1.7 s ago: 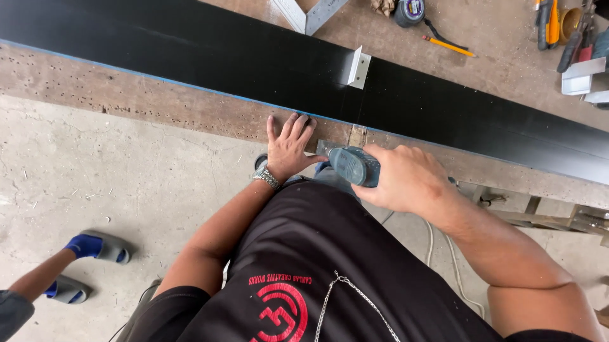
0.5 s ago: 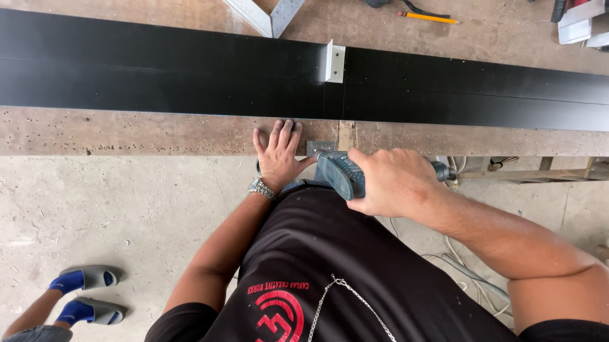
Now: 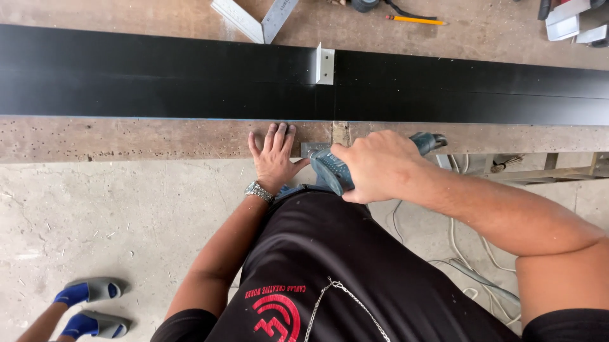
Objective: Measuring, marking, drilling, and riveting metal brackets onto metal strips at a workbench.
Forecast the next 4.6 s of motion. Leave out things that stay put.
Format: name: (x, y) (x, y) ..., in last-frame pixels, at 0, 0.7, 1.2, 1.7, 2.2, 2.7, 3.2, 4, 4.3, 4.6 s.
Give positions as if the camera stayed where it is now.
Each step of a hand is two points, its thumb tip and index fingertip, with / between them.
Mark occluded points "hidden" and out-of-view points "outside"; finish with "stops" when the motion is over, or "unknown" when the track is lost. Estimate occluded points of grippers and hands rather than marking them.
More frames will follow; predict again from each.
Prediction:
teal corded drill: (335, 169) (424, 133) outside outside outside outside stops
small aluminium angle bracket: (313, 150) (315, 151) (331, 154) (354, 140) (349, 133) (305, 107) (283, 112) (317, 103) stops
long black metal strip with blue edge and brackets: (306, 66) (306, 66) (306, 66) (306, 66) (306, 66) (306, 66) (296, 44) (296, 50) stops
left hand: (310, 161)/(292, 128) (311, 159)/(307, 139) (328, 144)/(334, 158) (359, 123)/(332, 134) (345, 134)/(335, 128) (305, 113)/(300, 110) (268, 121)/(283, 98) (318, 130)/(309, 85) stops
right hand: (347, 194)/(346, 161) (441, 168)/(437, 119) (524, 11)/outside (464, 20)/outside (476, 25)/outside (411, 65)/(430, 31) (349, 56)/(361, 23) (320, 123)/(317, 84) (324, 127)/(322, 80) (320, 125)/(322, 79)

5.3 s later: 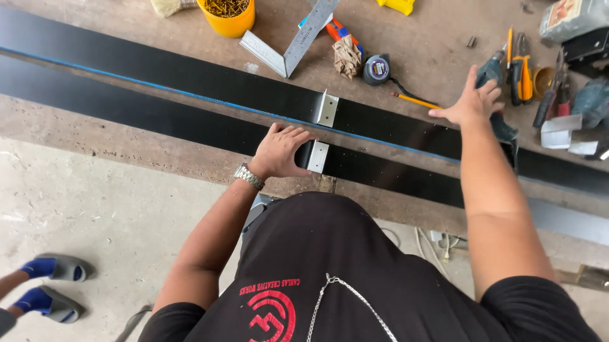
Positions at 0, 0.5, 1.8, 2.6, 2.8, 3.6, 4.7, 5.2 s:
teal corded drill: (491, 84) (501, 83) (376, 175) (383, 177) (375, 178) (367, 170) (355, 165) (354, 164)
right hand: (429, 113)/(478, 66) (473, 101)/(518, 77) (356, 191)/(364, 149) (367, 195)/(374, 149) (361, 194)/(368, 152) (351, 184)/(360, 145) (345, 178)/(349, 136) (345, 178)/(352, 137)

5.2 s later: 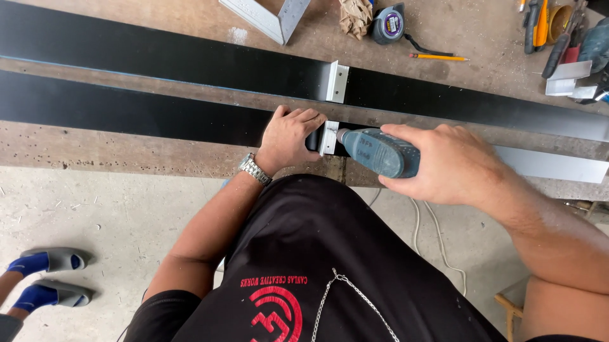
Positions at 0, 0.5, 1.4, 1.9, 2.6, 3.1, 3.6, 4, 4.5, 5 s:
teal corded drill: (381, 153) (377, 156) (375, 156) (374, 157) (379, 146) outside (461, 6) stops
yellow-handled rivet gun: hidden hidden hidden hidden hidden outside outside outside outside (418, 253)
left hand: (321, 155)/(324, 118) (321, 156)/(324, 118) (320, 154)/(324, 118) (320, 156)/(324, 118) (318, 153)/(323, 116) (321, 155)/(326, 116) (286, 106)/(278, 91) outside outside outside
right hand: (384, 182)/(383, 128) (381, 183)/(378, 129) (379, 183)/(375, 128) (382, 184)/(374, 130) (388, 174)/(376, 122) (484, 25)/outside (435, 39)/(472, 5) outside outside (417, 249)/(418, 258)

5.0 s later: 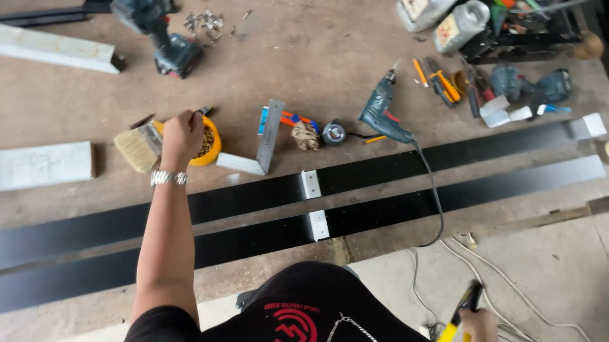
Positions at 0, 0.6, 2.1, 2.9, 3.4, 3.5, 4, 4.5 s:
yellow-handled rivet gun: (462, 314) (396, 218) (370, 244) (356, 248) (353, 245) stops
blind rivet: hidden (401, 210) (323, 216) hidden hidden hidden hidden hidden
left hand: (197, 114)/(191, 132) (390, 196)/(382, 217) (319, 251)/(309, 208) (317, 245)/(308, 212) stops
right hand: (460, 309)/(469, 320) (406, 215)/(399, 196) (370, 257)/(360, 235) (355, 261)/(352, 244) (347, 255)/(352, 245) (342, 253)/(351, 248) (336, 253)/(355, 253) (336, 256)/(352, 254)

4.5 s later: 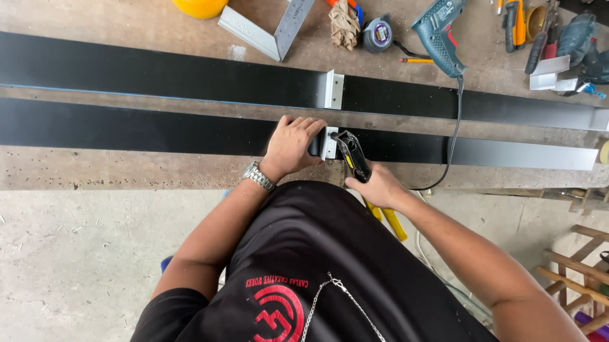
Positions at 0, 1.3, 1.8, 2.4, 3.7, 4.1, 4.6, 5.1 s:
yellow-handled rivet gun: (363, 175) (362, 173) (366, 169) (487, 260) (441, 155) (448, 161) (432, 154) (295, 68)
blind rivet: hidden hidden hidden hidden (415, 119) (427, 111) (471, 102) (375, 71)
left hand: (318, 164)/(323, 126) (319, 164)/(324, 126) (318, 173)/(327, 109) outside (444, 114)/(439, 104) (475, 129)/(469, 109) (415, 188)/(431, 147) (301, 113)/(303, 63)
right hand: (342, 181)/(356, 183) (347, 176)/(363, 191) (348, 170)/(363, 188) (480, 265)/(512, 254) (452, 153)/(430, 145) (468, 160)/(442, 147) (478, 155)/(413, 128) (361, 132)/(346, 49)

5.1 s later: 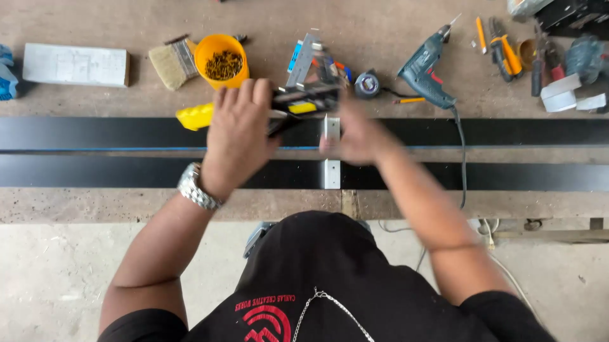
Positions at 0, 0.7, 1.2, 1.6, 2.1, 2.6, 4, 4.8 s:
teal corded drill: (424, 70) (460, 72) (386, 205) (379, 201) (365, 196) (360, 191) (345, 186) (420, 50)
yellow-handled rivet gun: (271, 106) (227, 139) (227, 139) (227, 139) (227, 139) (227, 139) (227, 139) (237, 137)
blind rivet: (347, 106) (268, 97) (268, 97) (268, 97) (268, 97) (268, 97) (268, 97) (273, 98)
left hand: (279, 138)/(267, 99) (327, 197)/(321, 146) (329, 191)/(325, 157) (328, 190)/(326, 155) (328, 189)/(325, 158) (324, 193)/(325, 160) (326, 193)/(325, 159) (265, 159)/(246, 113)
right hand: (321, 144)/(309, 90) (456, 100)/(453, 85) (385, 228)/(392, 190) (379, 222)/(385, 188) (368, 218)/(366, 172) (359, 211)/(367, 178) (353, 212)/(348, 173) (402, 73)/(434, 41)

